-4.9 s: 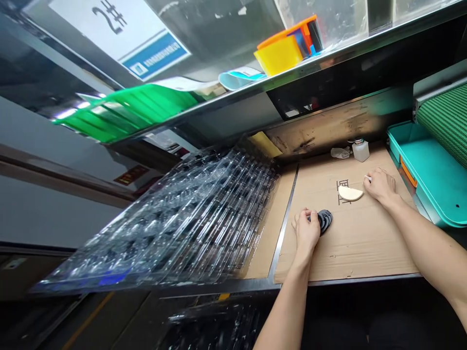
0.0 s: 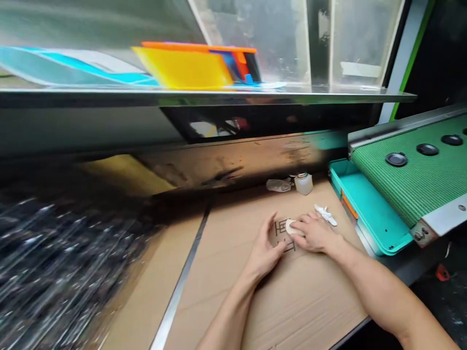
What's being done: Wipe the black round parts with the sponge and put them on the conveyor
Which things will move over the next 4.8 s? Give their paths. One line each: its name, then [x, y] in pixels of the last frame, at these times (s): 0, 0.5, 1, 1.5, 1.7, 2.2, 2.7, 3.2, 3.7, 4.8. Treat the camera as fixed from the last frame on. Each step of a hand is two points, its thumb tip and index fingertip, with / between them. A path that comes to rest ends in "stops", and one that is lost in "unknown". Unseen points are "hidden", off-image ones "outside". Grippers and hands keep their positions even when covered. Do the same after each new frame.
cream half-round sponge: [293, 227] [302, 229] [309, 231] [267, 234] [257, 241] [264, 243] [291, 215] [279, 240] [291, 223] [283, 234]
black round part: [396, 158] [396, 158] [313, 204] [276, 234] [279, 231] [287, 223] [282, 233] [280, 231] [288, 233] [282, 238]
left hand: [288, 240]/[279, 214] [395, 158]/[389, 146] [317, 185]/[310, 190] [269, 222]/[281, 213] [269, 220]/[279, 211] [273, 223]/[275, 212] [272, 222]/[273, 212] [275, 223]/[284, 217] [279, 222]/[288, 220] [276, 218]/[291, 223]
right hand: [291, 238]/[291, 228] [298, 239]/[293, 229] [295, 236]/[293, 228] [280, 237]/[280, 224] [276, 241]/[274, 229] [281, 237]/[277, 228] [298, 217]/[298, 207] [289, 232]/[285, 226] [297, 221]/[294, 218] [289, 224]/[292, 220]

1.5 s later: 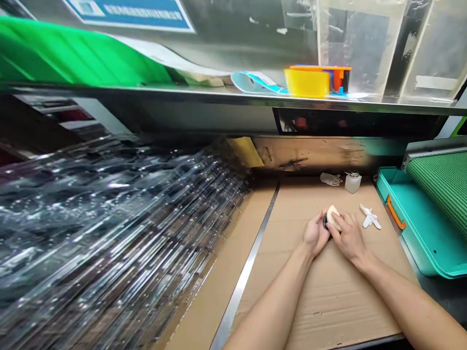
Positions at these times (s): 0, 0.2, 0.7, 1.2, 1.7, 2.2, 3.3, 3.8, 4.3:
cream half-round sponge: [333, 216] [324, 219] [327, 223] [347, 207] [336, 225] [345, 214] [336, 221] [333, 219] [345, 210]
black round part: [325, 221] [328, 219] [333, 214] [329, 222] [329, 219] [335, 222] [331, 226] [328, 224] [331, 222]
left hand: [322, 209]/[331, 204] [322, 207]/[328, 202] [324, 211]/[324, 202] [323, 210]/[324, 202] [326, 211]/[333, 208] [329, 211]/[337, 211] [328, 207]/[340, 215] [326, 211]/[338, 210] [325, 212]/[335, 209]
right hand: [330, 224]/[330, 213] [326, 226]/[324, 216] [330, 224]/[327, 216] [345, 212]/[345, 203] [337, 222]/[333, 216] [344, 214]/[340, 211] [339, 215]/[340, 213] [336, 217]/[338, 209] [345, 210]/[346, 204]

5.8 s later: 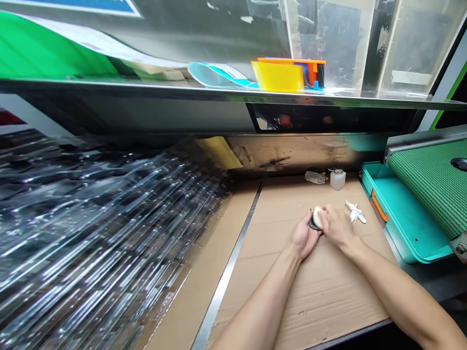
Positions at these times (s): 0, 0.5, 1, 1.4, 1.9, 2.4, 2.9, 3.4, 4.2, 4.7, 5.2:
cream half-round sponge: [317, 216] [325, 218] [323, 223] [333, 224] [333, 224] [333, 224] [333, 224] [333, 224] [333, 224] [324, 225] [326, 225]
small white cloth: [355, 212] [355, 212] [355, 212] [349, 204] [322, 210] [312, 218] [346, 205] [344, 205] [344, 205] [355, 212] [355, 212]
black round part: [314, 222] [300, 214] [294, 213] [298, 214] [316, 222] [315, 229] [297, 219] [300, 215] [308, 217] [301, 219] [293, 233]
left hand: [311, 210]/[321, 208] [292, 212]/[301, 201] [284, 205]/[304, 204] [285, 204]/[308, 204] [305, 205]/[325, 215] [299, 207]/[322, 217] [291, 213]/[309, 207] [294, 204]/[308, 206] [329, 223]/[302, 197] [292, 202]/[304, 210] [296, 228]/[295, 226]
right hand: [321, 212]/[323, 209] [328, 212]/[331, 214] [328, 215]/[330, 220] [351, 204]/[353, 203] [323, 214]/[320, 215] [317, 222]/[312, 220] [348, 205]/[348, 206] [346, 206]/[348, 206] [346, 206]/[348, 205] [322, 226]/[323, 217] [321, 227]/[320, 218]

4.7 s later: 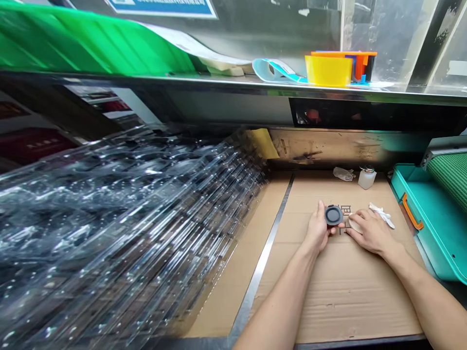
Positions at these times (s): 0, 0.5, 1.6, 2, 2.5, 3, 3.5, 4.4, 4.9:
cream half-round sponge: [354, 225] [355, 224] [359, 217] [360, 214] [342, 221] [345, 217] [345, 218] [354, 219] [350, 218]
black round part: [333, 216] [322, 227] hidden hidden [314, 233] stops
black round part: hidden hidden outside [338, 214] [345, 212] hidden hidden [344, 212] [345, 216]
left hand: [324, 198]/[334, 207] [325, 223]/[323, 221] outside [347, 207]/[340, 204] [338, 204]/[349, 204] [341, 205]/[352, 203] [342, 205]/[352, 204] [339, 201]/[347, 199] [342, 203]/[350, 203]

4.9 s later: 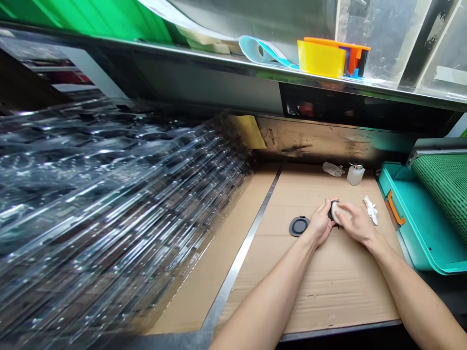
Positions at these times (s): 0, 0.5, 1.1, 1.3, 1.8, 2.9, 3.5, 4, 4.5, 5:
cream half-round sponge: [336, 212] [352, 201] [345, 202] [340, 214] [353, 205] [352, 206] [332, 216] [348, 204] [338, 211] [339, 211]
black round part: [332, 211] [333, 211] [337, 211] [335, 211] [337, 210] [341, 212] [335, 207] [333, 209] [309, 191] [306, 190]
left hand: [330, 198]/[338, 199] [328, 198]/[338, 199] [335, 201]/[342, 203] [332, 200]/[342, 202] [332, 200]/[342, 202] [349, 219]/[341, 194] [329, 199]/[340, 201] [328, 198]/[336, 200] [316, 190]/[311, 188] [310, 196]/[300, 186]
right hand: [342, 209]/[339, 203] [352, 201]/[352, 194] [345, 205]/[344, 198] [342, 209]/[339, 205] [353, 202]/[353, 198] [351, 204]/[351, 200] [335, 210]/[334, 201] [347, 202]/[349, 196] [340, 210]/[340, 206] [340, 211]/[339, 208]

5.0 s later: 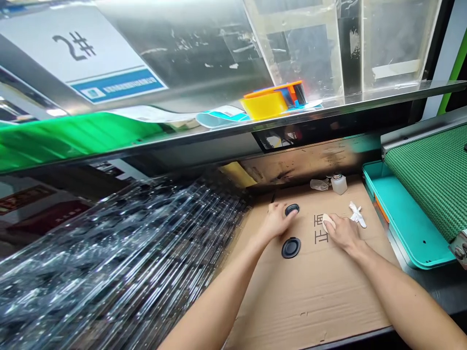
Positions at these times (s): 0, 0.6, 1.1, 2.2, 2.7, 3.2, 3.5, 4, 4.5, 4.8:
cream half-round sponge: [328, 222] [327, 221] [326, 223] [325, 230] [323, 221] [321, 219] [324, 214] [337, 208] [336, 212] [334, 213]
black round part: [290, 248] [283, 259] stops
black round part: [292, 210] [292, 211] [293, 210] [315, 228] [316, 228] [317, 227] [318, 225] [318, 227] [294, 214] [288, 210]
left hand: [297, 215]/[289, 207] [286, 272]/[294, 242] [303, 210]/[297, 204] [310, 217]/[320, 215] [312, 218]/[320, 215] [313, 219]/[323, 215] [311, 218]/[322, 213] [311, 218]/[323, 216] [301, 213]/[300, 208] [291, 214]/[293, 204]
right hand: [327, 222]/[329, 219] [327, 222]/[329, 219] [326, 222]/[329, 222] [320, 227]/[321, 227] [324, 219]/[325, 211] [322, 220]/[324, 211] [321, 221]/[326, 211] [339, 205]/[343, 200] [336, 210]/[339, 210] [335, 211]/[338, 214]

